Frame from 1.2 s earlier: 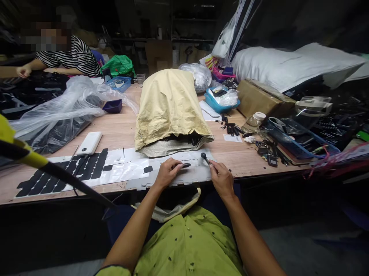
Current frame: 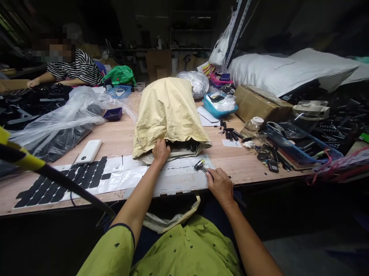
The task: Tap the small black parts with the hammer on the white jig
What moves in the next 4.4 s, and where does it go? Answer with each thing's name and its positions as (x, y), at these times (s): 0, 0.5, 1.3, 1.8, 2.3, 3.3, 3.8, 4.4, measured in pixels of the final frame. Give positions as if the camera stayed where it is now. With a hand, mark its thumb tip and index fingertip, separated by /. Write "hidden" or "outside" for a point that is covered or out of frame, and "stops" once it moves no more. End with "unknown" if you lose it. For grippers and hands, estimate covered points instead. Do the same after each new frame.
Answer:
small hammer: (204, 169) (205, 169) (205, 169) (200, 171) (197, 172) (206, 166) stops
small black part: hidden (170, 150) (185, 173) (184, 171) (184, 172) hidden hidden hidden
left hand: (167, 145)/(167, 144) (169, 154)/(169, 151) (184, 175)/(185, 171) (184, 174)/(185, 171) (184, 174)/(186, 171) (177, 210)/(177, 203) (180, 145)/(177, 144) (184, 170)/(184, 168)
right hand: (208, 172)/(205, 169) (209, 173)/(206, 169) (209, 171)/(206, 168) (203, 175)/(197, 169) (200, 176)/(193, 170) (210, 170)/(207, 165) stops

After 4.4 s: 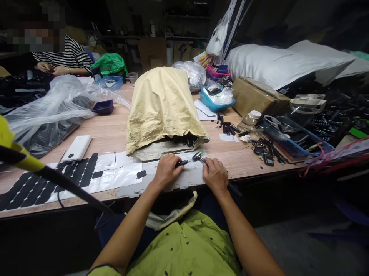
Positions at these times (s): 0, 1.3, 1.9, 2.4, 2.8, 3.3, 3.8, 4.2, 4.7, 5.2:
small hammer: (202, 160) (197, 167) (195, 170) (194, 171) (191, 173) (207, 161) stops
small black part: (182, 163) (182, 168) (181, 169) (182, 168) (181, 168) (184, 174) hidden hidden hidden hidden
left hand: (181, 166)/(181, 163) (181, 171)/(182, 168) (183, 172)/(182, 168) (184, 171)/(184, 168) (184, 172)/(184, 169) (184, 178)/(184, 174) (173, 206)/(175, 202) (178, 165)/(177, 160) (178, 143)/(176, 144) (177, 173)/(177, 169)
right hand: (206, 164)/(203, 160) (200, 171)/(194, 165) (199, 174)/(192, 169) (198, 174)/(191, 169) (195, 175)/(188, 171) (213, 164)/(209, 161) stops

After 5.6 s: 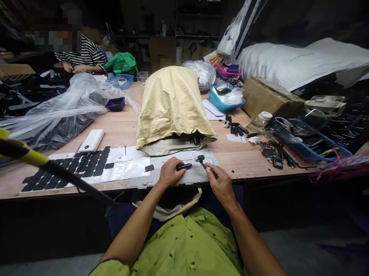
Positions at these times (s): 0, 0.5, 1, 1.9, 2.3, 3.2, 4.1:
small hammer: (205, 165) (202, 169) (202, 167) (210, 163) stops
small black part: (184, 166) (185, 168) (185, 167) (188, 167) (181, 195) hidden hidden
left hand: (183, 169)/(184, 166) (185, 170)/(185, 167) (185, 169)/(186, 167) (187, 171)/(188, 168) (180, 200)/(183, 197) (193, 140)/(192, 138) (186, 146)/(185, 143)
right hand: (207, 169)/(202, 165) (204, 174)/(200, 169) (204, 173)/(199, 165) (213, 168)/(208, 162) (217, 166)/(212, 160) (214, 166)/(210, 160) (215, 164)/(211, 159)

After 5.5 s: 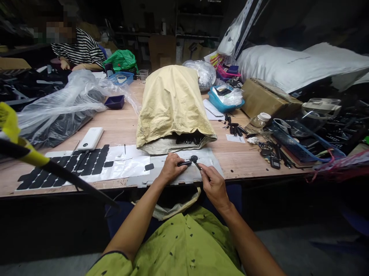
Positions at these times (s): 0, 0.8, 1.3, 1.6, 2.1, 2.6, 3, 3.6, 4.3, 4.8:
small hammer: (198, 166) (207, 161) (211, 160) (210, 161) (209, 160) (208, 160) (209, 160) (210, 160) (199, 167) (193, 167)
small black part: (184, 163) (185, 164) (181, 188) hidden hidden hidden hidden hidden hidden hidden
left hand: (186, 166)/(187, 164) (186, 167)/(187, 165) (180, 194)/(182, 187) (182, 187)/(182, 181) (190, 142)/(195, 141) (191, 145)/(192, 144) (183, 165)/(183, 162) stops
right hand: (202, 171)/(195, 164) (213, 167)/(205, 160) (216, 166)/(211, 160) (215, 166)/(211, 160) (214, 165)/(209, 160) (213, 166)/(208, 160) (214, 165)/(210, 159) (215, 165)/(210, 160) (202, 172)/(195, 165) (197, 172)/(190, 166)

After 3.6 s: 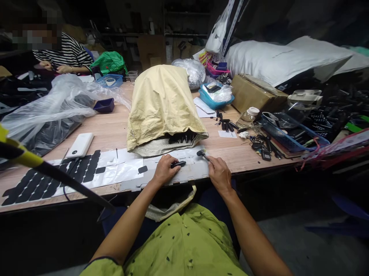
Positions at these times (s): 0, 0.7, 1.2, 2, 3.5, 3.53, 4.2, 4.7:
small hammer: (205, 157) (193, 165) (188, 166) (201, 158) (203, 157) (203, 158) (204, 156) (194, 164)
left hand: (178, 166)/(179, 163) (179, 167)/(181, 165) (179, 166)/(181, 163) (180, 167)/(180, 160) (170, 143)/(168, 143) (169, 144)/(167, 144) (180, 164)/(181, 161) (180, 165)/(181, 161)
right hand: (210, 162)/(205, 157) (197, 170)/(190, 164) (192, 171)/(185, 165) (205, 163)/(199, 158) (206, 162)/(204, 157) (206, 162)/(204, 157) (208, 161)/(203, 157) (197, 167)/(190, 162)

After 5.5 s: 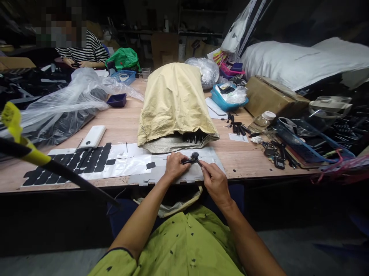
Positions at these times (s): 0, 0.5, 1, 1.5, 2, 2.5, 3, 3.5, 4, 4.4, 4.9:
small hammer: (199, 163) (209, 159) (212, 159) (212, 159) (210, 160) (213, 158) (201, 161) (197, 164) (212, 158) stops
small black part: (188, 161) (191, 161) (185, 189) hidden hidden hidden hidden hidden hidden hidden hidden
small black part: hidden hidden hidden hidden (179, 141) (188, 161) (188, 160) (188, 161) (190, 161) (187, 171) hidden
left hand: (189, 164)/(189, 161) (189, 164)/(190, 161) (180, 192)/(184, 187) (182, 156)/(183, 153) (180, 145)/(180, 142) (186, 163)/(189, 160) (187, 164)/(190, 160) (188, 164)/(191, 162) (188, 165)/(190, 161) (185, 175)/(188, 171) (178, 196)/(181, 189)
right hand: (203, 167)/(196, 161) (214, 164)/(207, 159) (217, 164)/(212, 159) (217, 165)/(212, 159) (215, 165)/(210, 160) (218, 164)/(212, 158) (204, 166)/(198, 162) (201, 169)/(194, 163) (217, 162)/(212, 159) stops

